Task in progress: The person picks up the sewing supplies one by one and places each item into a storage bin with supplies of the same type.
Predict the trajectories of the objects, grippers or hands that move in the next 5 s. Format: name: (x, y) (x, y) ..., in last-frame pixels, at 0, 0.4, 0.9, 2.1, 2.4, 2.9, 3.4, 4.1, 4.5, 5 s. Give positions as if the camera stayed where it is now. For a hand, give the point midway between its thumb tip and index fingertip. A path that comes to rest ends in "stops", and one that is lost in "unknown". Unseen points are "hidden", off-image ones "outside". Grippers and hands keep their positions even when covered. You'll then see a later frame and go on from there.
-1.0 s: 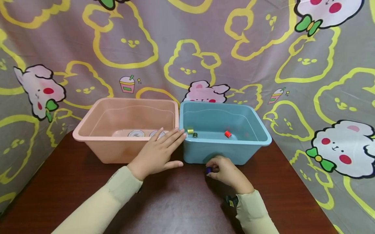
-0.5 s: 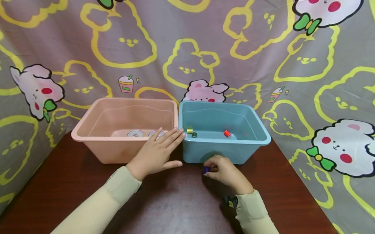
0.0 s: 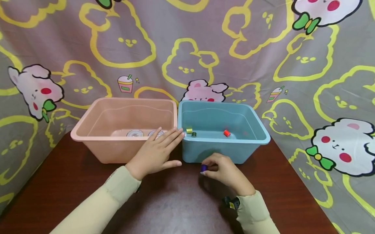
purple thread spool: (204, 168) (205, 164) (207, 160) (210, 147) (210, 141) (209, 132) (208, 124) (208, 127) (207, 128) hidden
right hand: (202, 170) (203, 166) (206, 162) (210, 150) (210, 143) (209, 134) (207, 125) (206, 127) stops

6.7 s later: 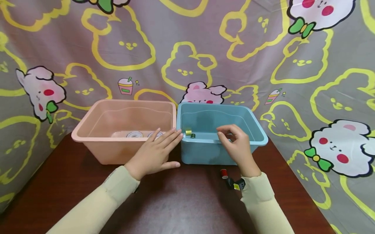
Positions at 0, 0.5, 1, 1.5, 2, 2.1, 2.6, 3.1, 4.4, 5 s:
right hand: (217, 131) (217, 142) (218, 152) (219, 160) (219, 168) (219, 169) (221, 172) (220, 173) (220, 174) (217, 173)

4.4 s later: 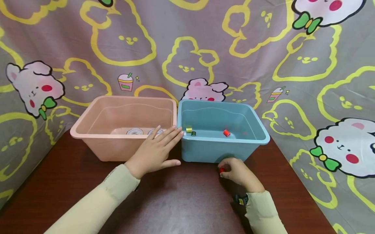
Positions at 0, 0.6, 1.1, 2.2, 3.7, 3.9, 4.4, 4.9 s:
dark red thread spool: (221, 171) (219, 170) (217, 168) (215, 162) (213, 138) (212, 133) (209, 124) (206, 116)
right hand: (220, 172) (217, 172) (215, 171) (213, 166) (212, 141) (211, 135) (207, 126) (204, 116)

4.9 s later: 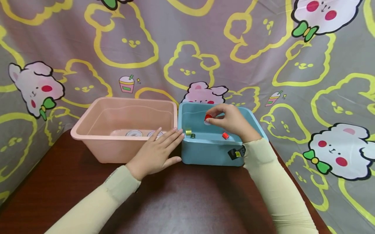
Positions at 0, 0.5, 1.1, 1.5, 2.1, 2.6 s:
right hand: (205, 119) (207, 115) (207, 118) (207, 120) (209, 118) (215, 118)

